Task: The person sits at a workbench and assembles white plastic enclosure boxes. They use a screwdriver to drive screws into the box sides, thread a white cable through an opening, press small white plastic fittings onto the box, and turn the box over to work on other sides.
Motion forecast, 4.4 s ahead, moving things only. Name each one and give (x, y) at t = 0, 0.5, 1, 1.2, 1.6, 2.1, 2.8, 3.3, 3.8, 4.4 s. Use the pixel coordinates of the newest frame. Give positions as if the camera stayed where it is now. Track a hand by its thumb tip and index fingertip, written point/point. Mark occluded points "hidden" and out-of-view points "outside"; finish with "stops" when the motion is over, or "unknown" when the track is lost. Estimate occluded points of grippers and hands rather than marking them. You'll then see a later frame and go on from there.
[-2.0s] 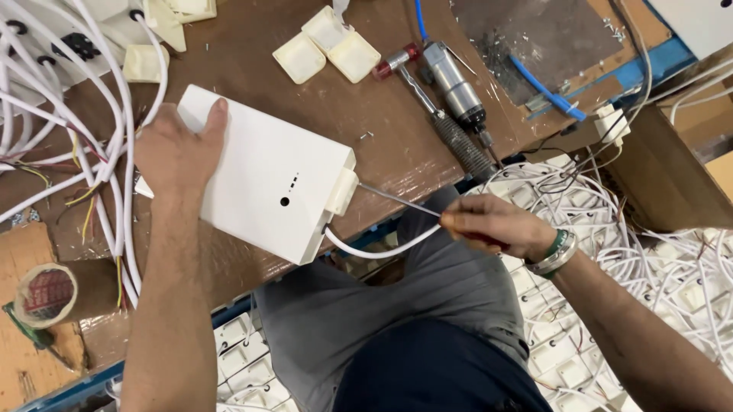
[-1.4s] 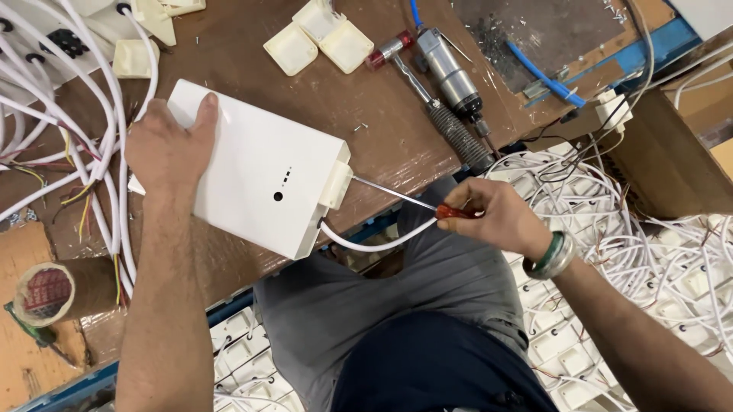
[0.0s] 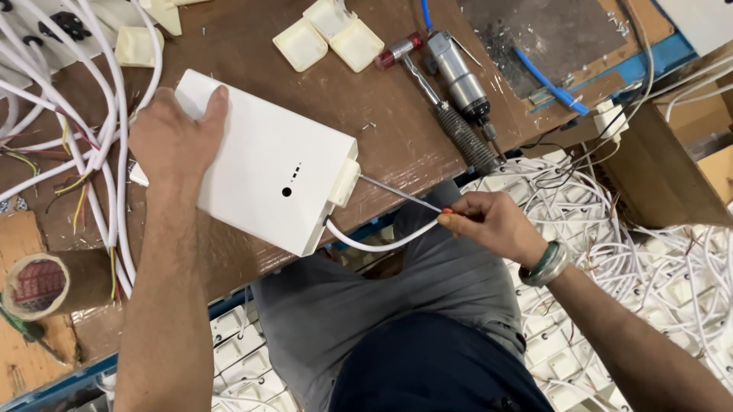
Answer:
red-handled screwdriver: (438, 209) (443, 242) (431, 243) (434, 241) (428, 241) (425, 242) (420, 236) (420, 242) (429, 212) (425, 216)
right hand: (445, 221)/(455, 219) (458, 270)/(453, 243) (445, 271)/(444, 241) (447, 266)/(451, 241) (439, 256)/(443, 256) (442, 258)/(441, 257) (432, 263)/(438, 239) (437, 250)/(434, 261) (443, 234)/(445, 214) (433, 233)/(439, 216)

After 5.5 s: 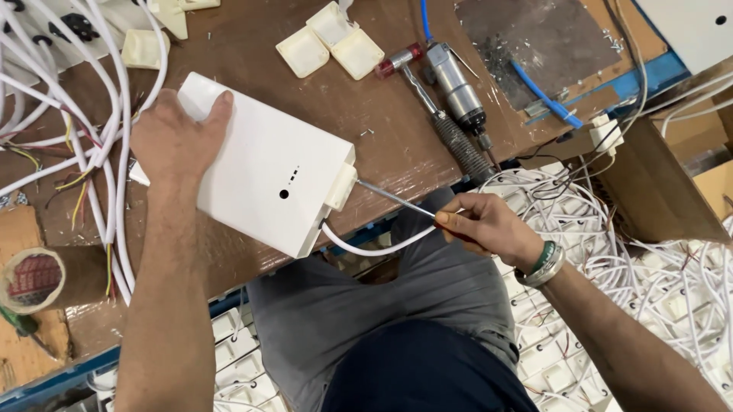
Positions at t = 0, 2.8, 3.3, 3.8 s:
white enclosure box with cable: (261, 166) hidden hidden (582, 200)
red-handled screwdriver: (429, 214) (468, 78) stops

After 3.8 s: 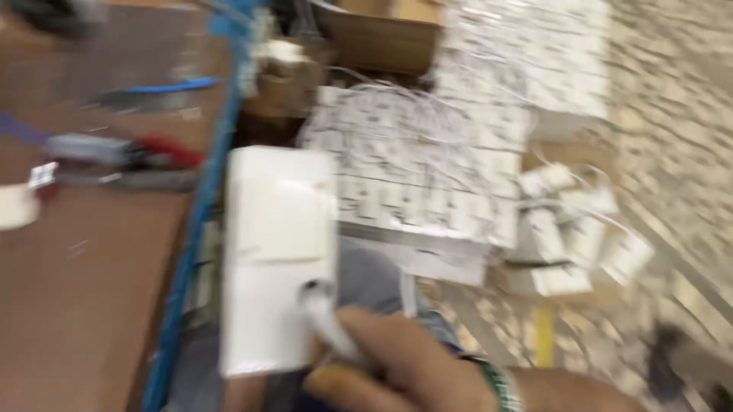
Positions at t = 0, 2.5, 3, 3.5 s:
white enclosure box with cable: (281, 261) (555, 121) (550, 114) (519, 83)
right hand: (344, 375)/(332, 359) (705, 63)/(694, 65) (672, 64)/(663, 63) (377, 126)/(382, 127)

